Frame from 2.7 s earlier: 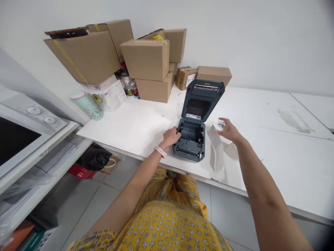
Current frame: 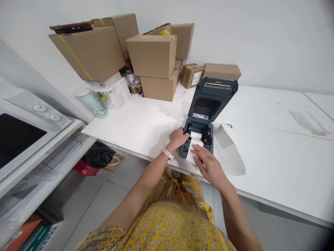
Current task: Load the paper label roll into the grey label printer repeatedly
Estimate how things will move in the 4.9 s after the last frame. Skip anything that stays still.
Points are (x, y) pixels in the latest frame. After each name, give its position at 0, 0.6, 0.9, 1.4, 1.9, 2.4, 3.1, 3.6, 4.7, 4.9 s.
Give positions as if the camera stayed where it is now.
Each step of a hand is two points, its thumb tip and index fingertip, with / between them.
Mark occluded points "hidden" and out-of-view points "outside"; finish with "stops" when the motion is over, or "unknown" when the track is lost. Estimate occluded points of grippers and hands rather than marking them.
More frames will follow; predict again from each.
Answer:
grey label printer with hinged lid: (202, 125) (202, 125) (202, 125) (202, 125) (202, 124) (201, 123) (200, 136) (199, 137) (201, 138) (201, 138)
left hand: (187, 134)/(185, 132) (189, 135)/(185, 132) (190, 135)/(185, 132) (195, 142)/(183, 129) (197, 151)/(184, 131) (197, 160)/(205, 155) (198, 174)/(204, 168) (195, 142)/(193, 134) (201, 163)/(195, 169) (198, 163)/(193, 171)
right hand: (195, 159)/(190, 152) (197, 162)/(191, 156) (197, 164)/(191, 156) (197, 166)/(191, 157) (232, 81)/(235, 72) (226, 83)/(224, 76) (214, 148)/(206, 139) (209, 148)/(213, 139) (214, 154)/(204, 146) (212, 153)/(203, 145)

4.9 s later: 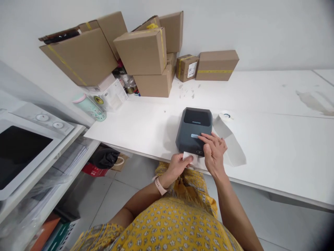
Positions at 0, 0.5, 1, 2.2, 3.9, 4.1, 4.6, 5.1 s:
grey label printer with hinged lid: (195, 131) (195, 130) (195, 127) (197, 117) stops
small white label roll: (192, 131) (192, 131) (192, 131) (202, 121) hidden hidden (243, 136) (243, 136)
large white label roll: (225, 120) (225, 120) (225, 120) (225, 120) hidden (194, 118) (193, 125) (192, 128)
left hand: (193, 157)/(189, 165) (179, 142)/(176, 133) (177, 120)/(176, 111) (180, 129)/(180, 114) stops
right hand: (206, 145)/(197, 138) (197, 148)/(197, 137) (220, 118)/(226, 96) (202, 126)/(198, 119) unknown

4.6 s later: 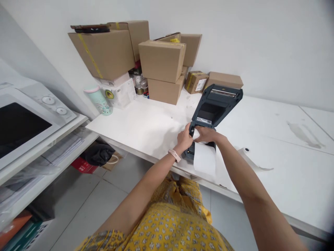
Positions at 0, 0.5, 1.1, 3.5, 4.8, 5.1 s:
grey label printer with hinged lid: (206, 128) (206, 128) (206, 128) (205, 133) (204, 138) (204, 138)
left hand: (188, 136)/(190, 123) (188, 136)/(191, 124) (196, 142)/(188, 131) (217, 150)/(222, 141) (201, 169)/(198, 170) (183, 153)/(185, 158)
right hand: (195, 140)/(193, 129) (195, 157)/(194, 147) (193, 163)/(193, 150) (205, 137)/(202, 126) (207, 149)/(203, 145) (210, 157)/(213, 145)

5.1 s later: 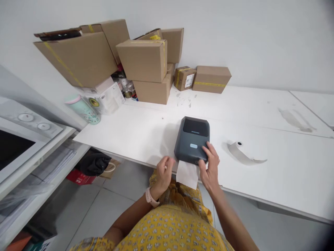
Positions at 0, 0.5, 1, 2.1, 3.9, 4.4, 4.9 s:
grey label printer with hinged lid: (193, 139) (195, 141) (195, 132) (195, 126) stops
small white label roll: (238, 146) (238, 146) (238, 146) hidden (207, 139) (195, 137) (190, 140)
large white label roll: (192, 137) (192, 137) (192, 137) (197, 133) hidden (219, 141) (219, 141)
left hand: (172, 157)/(176, 162) (176, 151)/(176, 141) (178, 131)/(176, 122) (180, 138)/(178, 125) (180, 137)/(181, 127) stops
right hand: (200, 158)/(202, 146) (209, 163)/(211, 148) (219, 114)/(231, 93) (196, 142)/(191, 123) (206, 144)/(197, 131) (186, 140)/(187, 135) (187, 142)/(186, 144)

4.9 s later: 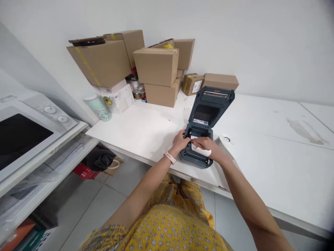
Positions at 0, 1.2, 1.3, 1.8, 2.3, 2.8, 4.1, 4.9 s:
grey label printer with hinged lid: (201, 129) (201, 129) (201, 129) (201, 129) (201, 129) (201, 131) (201, 140) (201, 140)
left hand: (188, 139)/(188, 131) (190, 139)/(188, 131) (190, 139)/(188, 131) (191, 139)/(188, 131) (195, 150)/(185, 136) (194, 163)/(179, 144) (190, 164)/(189, 171) (184, 161)/(183, 161)
right hand: (193, 143)/(191, 145) (190, 159)/(190, 149) (190, 159)/(190, 149) (190, 160)/(191, 150) (204, 156)/(201, 146) (238, 95)/(224, 95) (220, 164)/(207, 152) (201, 151)/(199, 147)

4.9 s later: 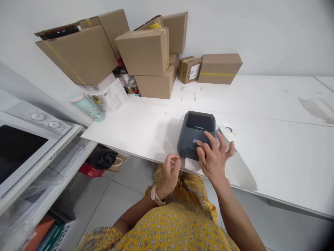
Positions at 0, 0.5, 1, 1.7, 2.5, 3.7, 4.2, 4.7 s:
grey label printer with hinged lid: (197, 135) (198, 137) (199, 135) (199, 121) stops
small white label roll: (193, 141) (193, 141) (193, 141) (193, 141) (195, 138) (233, 152) (227, 154) (227, 154)
large white label roll: (226, 133) (226, 133) (226, 133) (226, 133) (226, 133) (226, 133) (227, 134) (213, 133)
left hand: (180, 159)/(179, 159) (183, 154)/(180, 138) (172, 138)/(172, 122) (183, 131)/(185, 124) (183, 132)/(184, 125) stops
right hand: (197, 148)/(195, 143) (214, 160)/(216, 144) (230, 150)/(226, 130) (225, 79)/(243, 59) (195, 138)/(190, 135) (233, 152)/(233, 145) (226, 139)/(221, 127) unknown

